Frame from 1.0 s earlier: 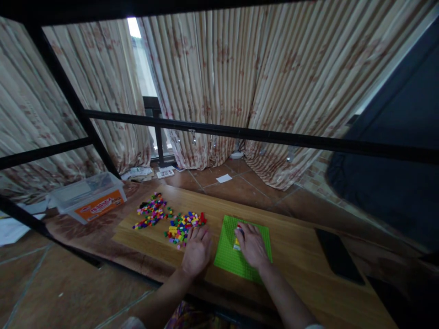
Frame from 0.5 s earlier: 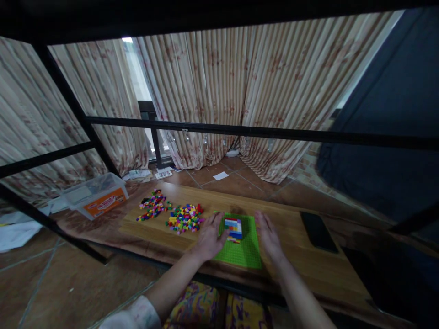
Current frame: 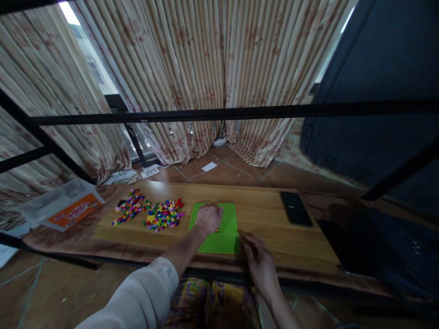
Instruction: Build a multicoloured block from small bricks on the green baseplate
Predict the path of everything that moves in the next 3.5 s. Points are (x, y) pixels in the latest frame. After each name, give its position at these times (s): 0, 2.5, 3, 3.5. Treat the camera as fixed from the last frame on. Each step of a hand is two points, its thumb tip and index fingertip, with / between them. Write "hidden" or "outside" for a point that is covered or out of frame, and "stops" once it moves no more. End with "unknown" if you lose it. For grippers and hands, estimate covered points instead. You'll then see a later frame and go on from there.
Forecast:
left hand: (223, 208)/(218, 214) (196, 258)/(199, 236) (178, 287)/(185, 263) (174, 284)/(183, 268)

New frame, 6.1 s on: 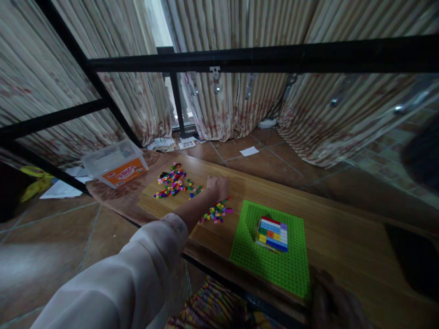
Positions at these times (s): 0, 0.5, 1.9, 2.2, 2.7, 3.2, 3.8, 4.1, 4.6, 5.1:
long red brick: (222, 187) (219, 179) (257, 266) (220, 238) (215, 225) hidden hidden hidden hidden hidden
left hand: (225, 191)/(226, 190) (219, 185)/(222, 183) (246, 268)/(254, 264) (190, 220)/(193, 214) (190, 216)/(194, 210) (189, 217)/(192, 217) (187, 220)/(191, 218) (181, 213)/(185, 211) (183, 211)/(188, 207) (189, 219)/(192, 220)

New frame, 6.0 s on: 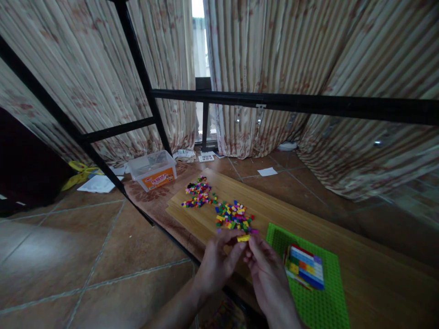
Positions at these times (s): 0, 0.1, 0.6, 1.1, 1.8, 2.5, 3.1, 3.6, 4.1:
yellow brick: (243, 239) (251, 245) (307, 260) (298, 245) (295, 243) (296, 245) stops
left hand: (242, 244)/(243, 233) (253, 249)/(255, 243) (295, 259)/(299, 257) (293, 237)/(296, 240) (299, 249)/(296, 245) (301, 249)/(298, 247) (291, 246)/(296, 247) (307, 274)/(294, 251) (230, 239)/(230, 228)
right hand: (252, 238)/(248, 239) (261, 248)/(256, 246) (320, 269)/(310, 261) (308, 248)/(301, 245) (299, 243)/(288, 239) (295, 239)/(286, 240) (314, 236)/(300, 232) (322, 263)/(311, 248) (322, 264)/(316, 253)

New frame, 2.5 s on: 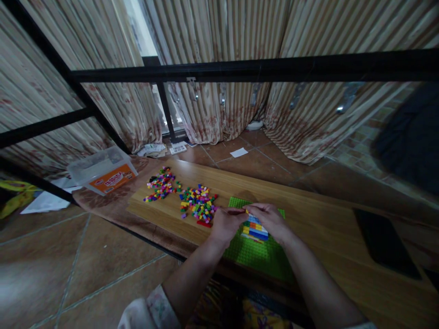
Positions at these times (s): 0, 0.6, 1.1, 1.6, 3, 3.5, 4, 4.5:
yellow brick: hidden hidden hidden hidden (216, 236) (241, 248) (263, 220) (251, 214)
left hand: (250, 215)/(249, 213) (243, 214)/(249, 214) (252, 234)/(246, 217) (191, 222)/(192, 212) (211, 240)/(215, 244) (238, 258)/(238, 264) (238, 228)/(242, 231) (245, 206)/(249, 207)
right hand: (246, 207)/(241, 210) (258, 201)/(252, 200) (266, 221)/(262, 212) (268, 222)/(268, 214) (230, 248)/(231, 228) (242, 260)/(242, 241) (263, 228)/(261, 217) (251, 218)/(248, 210)

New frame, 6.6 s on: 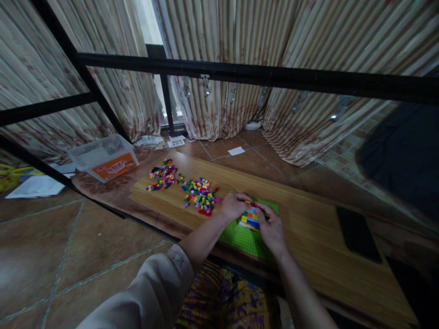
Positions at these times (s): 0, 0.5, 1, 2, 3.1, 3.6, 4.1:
long red brick: (204, 212) (204, 212) (203, 213) (262, 203) (266, 210) (248, 215) (249, 212)
left hand: (250, 208)/(253, 203) (246, 206)/(245, 198) (194, 219)/(196, 217) (241, 200)/(244, 198) (240, 208)/(243, 199) (240, 214)/(243, 212) (241, 210)/(245, 207)
right hand: (257, 209)/(253, 204) (258, 220)/(256, 212) (209, 216)/(203, 213) (269, 209)/(264, 206) (273, 217)/(268, 212) (256, 223)/(250, 217) (259, 215)/(253, 212)

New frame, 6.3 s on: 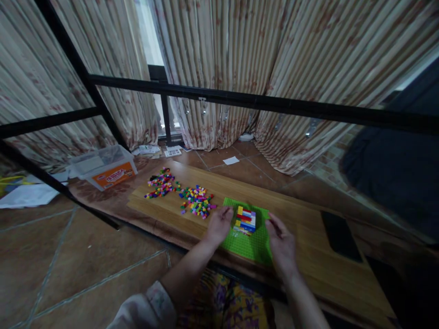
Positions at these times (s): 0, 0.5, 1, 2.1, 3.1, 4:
pink brick: (213, 207) (213, 207) (213, 207) (210, 210) (252, 209) (245, 216)
right hand: (266, 222)/(265, 215) (252, 230)/(255, 223) (252, 233)/(258, 230) (213, 211)/(207, 212) (253, 212)/(247, 206) (250, 216)/(244, 212)

